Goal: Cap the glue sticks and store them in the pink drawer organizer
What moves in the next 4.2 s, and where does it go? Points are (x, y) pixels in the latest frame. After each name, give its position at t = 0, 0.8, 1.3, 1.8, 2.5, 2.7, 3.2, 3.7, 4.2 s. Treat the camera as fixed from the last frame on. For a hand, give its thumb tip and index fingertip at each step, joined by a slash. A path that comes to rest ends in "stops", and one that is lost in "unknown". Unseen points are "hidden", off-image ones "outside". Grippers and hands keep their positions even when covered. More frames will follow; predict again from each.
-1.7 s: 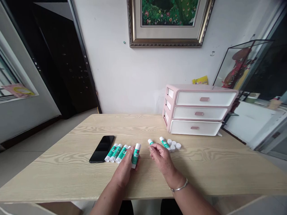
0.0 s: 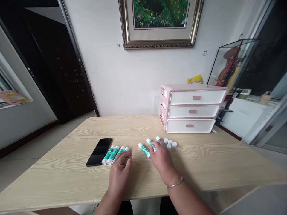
green and white glue stick: (126, 150) (126, 150) (128, 154) (140, 152) (146, 155) (145, 156) (143, 158) (134, 163) (129, 164)
white glue stick cap: (169, 146) (168, 146) (167, 147) (159, 142) (152, 148) (150, 150) (147, 153) (137, 157) (131, 159)
left hand: (131, 157)/(132, 155) (123, 161)/(122, 156) (127, 157)/(126, 156) (141, 154)/(141, 154) (148, 160)/(146, 158) (147, 161)/(145, 158) (146, 162)/(148, 160) (135, 151)/(137, 167) (131, 153)/(133, 167)
right hand: (153, 146)/(151, 143) (169, 148)/(167, 144) (169, 149)/(166, 145) (159, 143)/(158, 138) (153, 148)/(151, 143) (152, 149)/(150, 144) (147, 157)/(145, 150) (150, 154)/(147, 150) (150, 153)/(147, 153)

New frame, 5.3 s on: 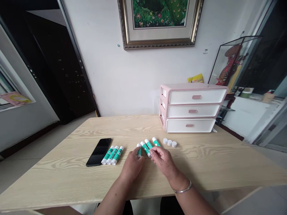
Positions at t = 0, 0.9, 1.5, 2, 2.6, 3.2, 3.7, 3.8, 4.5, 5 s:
green and white glue stick: (146, 149) (153, 147) (143, 147) stops
green and white glue stick: (139, 151) (150, 152) (140, 154) stops
green and white glue stick: (117, 155) (117, 155) (117, 155) (117, 155) (118, 154) (124, 151) (136, 138) (135, 137) (135, 138) (133, 141)
white glue stick cap: (139, 146) (147, 146) (138, 146) stops
white glue stick cap: (165, 141) (165, 141) (165, 141) (165, 142) (165, 143) (161, 143) (148, 133) (145, 131) (141, 138) (136, 139)
left hand: (141, 157)/(141, 147) (153, 160)/(152, 150) (126, 159)/(130, 153) (118, 159)/(117, 154) (121, 157)/(119, 155) (124, 154)/(123, 150) (140, 141)/(140, 142) (141, 141)/(140, 141) (140, 146)/(141, 144) (136, 140)/(136, 152)
right hand: (150, 150)/(148, 154) (160, 147)/(157, 144) (167, 142)/(164, 138) (167, 142)/(163, 141) (165, 143)/(162, 141) (161, 143)/(158, 140) unknown

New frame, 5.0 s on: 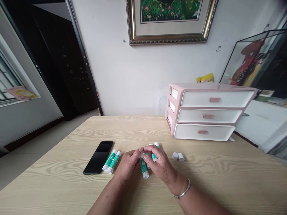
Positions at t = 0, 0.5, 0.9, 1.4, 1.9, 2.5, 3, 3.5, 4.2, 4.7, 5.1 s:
green and white glue stick: (140, 156) (135, 159) (133, 155) (138, 162) (140, 170) stops
green and white glue stick: (114, 162) (114, 162) (114, 162) (114, 162) (114, 162) (117, 159) (124, 156) (145, 152) (144, 156) (142, 158) (136, 158)
white glue stick cap: (142, 147) (137, 148) (134, 149) (137, 155) (139, 156) stops
white glue stick cap: (175, 156) (175, 156) (175, 156) (172, 154) (170, 153) (169, 152) (169, 145) (159, 142) (151, 149) (147, 153) (139, 148)
left hand: (141, 148)/(140, 162) (136, 149)/(135, 164) (133, 151)/(134, 159) (134, 161)/(133, 158) (135, 160)/(135, 160) (117, 163)/(114, 163) (125, 157)/(124, 155) (148, 154)/(147, 154) (145, 157)/(147, 155) (145, 159)/(148, 155) (137, 160)/(140, 151)
right hand: (145, 153)/(143, 149) (164, 140)/(161, 138) (175, 144)/(172, 143) (170, 158)/(169, 151) (172, 155)/(165, 148) (171, 152)/(165, 146) (168, 146)/(165, 141) (159, 143)/(156, 136) (153, 149)/(149, 143) (148, 155)/(144, 146) (164, 141)/(162, 138)

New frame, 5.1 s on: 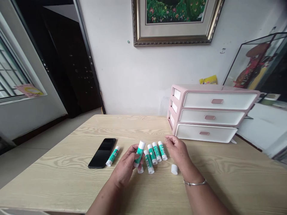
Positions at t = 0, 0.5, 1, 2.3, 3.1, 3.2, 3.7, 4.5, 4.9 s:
green and white glue stick: (139, 155) (130, 156) (125, 159) (137, 155) (138, 151) stops
green and white glue stick: (113, 156) (113, 156) (113, 156) (113, 156) (115, 151) (115, 150) (121, 151) (145, 154) (146, 156)
white glue stick cap: (142, 145) (132, 146) (127, 150) (137, 150) stops
white glue stick cap: (174, 169) (174, 169) (174, 169) (174, 169) (173, 162) (170, 160) (170, 158) (157, 144) (155, 146)
left hand: (139, 156)/(142, 149) (130, 146)/(134, 153) (127, 145)/(128, 159) (136, 155)/(135, 152) (118, 156)/(116, 148) (117, 156)/(116, 148) (120, 152)/(118, 148) (145, 159)/(148, 151) (147, 160)/(150, 153)
right hand: (166, 140)/(163, 137) (166, 141)/(164, 140) (165, 142)/(162, 141) (167, 158)/(174, 164) (166, 157)/(168, 156) (164, 154)/(166, 154) (157, 146)/(158, 148) (156, 145)/(154, 142) (155, 147)/(152, 143)

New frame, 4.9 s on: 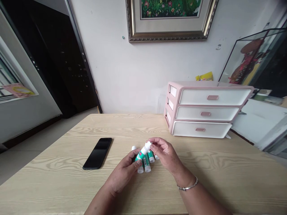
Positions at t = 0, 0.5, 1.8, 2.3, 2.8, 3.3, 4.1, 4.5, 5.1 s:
green and white glue stick: (140, 155) (140, 156) (140, 157) (140, 157) (140, 156) (140, 156) (130, 161) (122, 163) (123, 152)
white glue stick cap: (148, 145) (148, 145) (149, 147) (152, 144) (149, 147) (146, 151) (133, 154) (124, 157) (125, 147)
left hand: (143, 159)/(146, 152) (143, 159)/(146, 152) (138, 162)/(143, 153) (139, 161)/(142, 153) (141, 160)/(143, 153) (140, 161)/(144, 152) (132, 155)/(136, 163) (124, 151)/(125, 169) (127, 149)/(126, 156)
right hand: (151, 145)/(148, 142) (151, 146)/(148, 142) (152, 146)/(150, 140) (151, 145)/(150, 138) (151, 149)/(146, 139) (148, 153)/(143, 145) (152, 147)/(150, 142) (151, 147)/(148, 145) (152, 144)/(150, 144)

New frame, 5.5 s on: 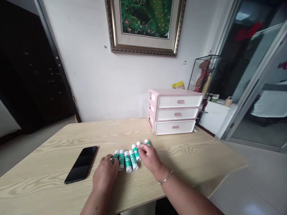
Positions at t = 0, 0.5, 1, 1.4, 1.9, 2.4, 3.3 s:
green and white glue stick: (148, 143) (148, 143) (148, 143) (148, 143) (148, 143) (148, 143) (141, 145)
white drawer with pink handle: (176, 127) (176, 127) (176, 128) (176, 128) (178, 131) (179, 132) (182, 135)
left hand: (115, 158)/(113, 157) (116, 157)/(116, 161) (115, 157)/(116, 162) (116, 156)/(116, 162) (116, 157)/(116, 162) (116, 158)/(116, 162) (117, 160)/(117, 164)
right hand: (139, 149)/(136, 150) (164, 142)/(164, 141) (175, 127)/(173, 130) (174, 125)/(172, 128) (176, 128)/(175, 131) unknown

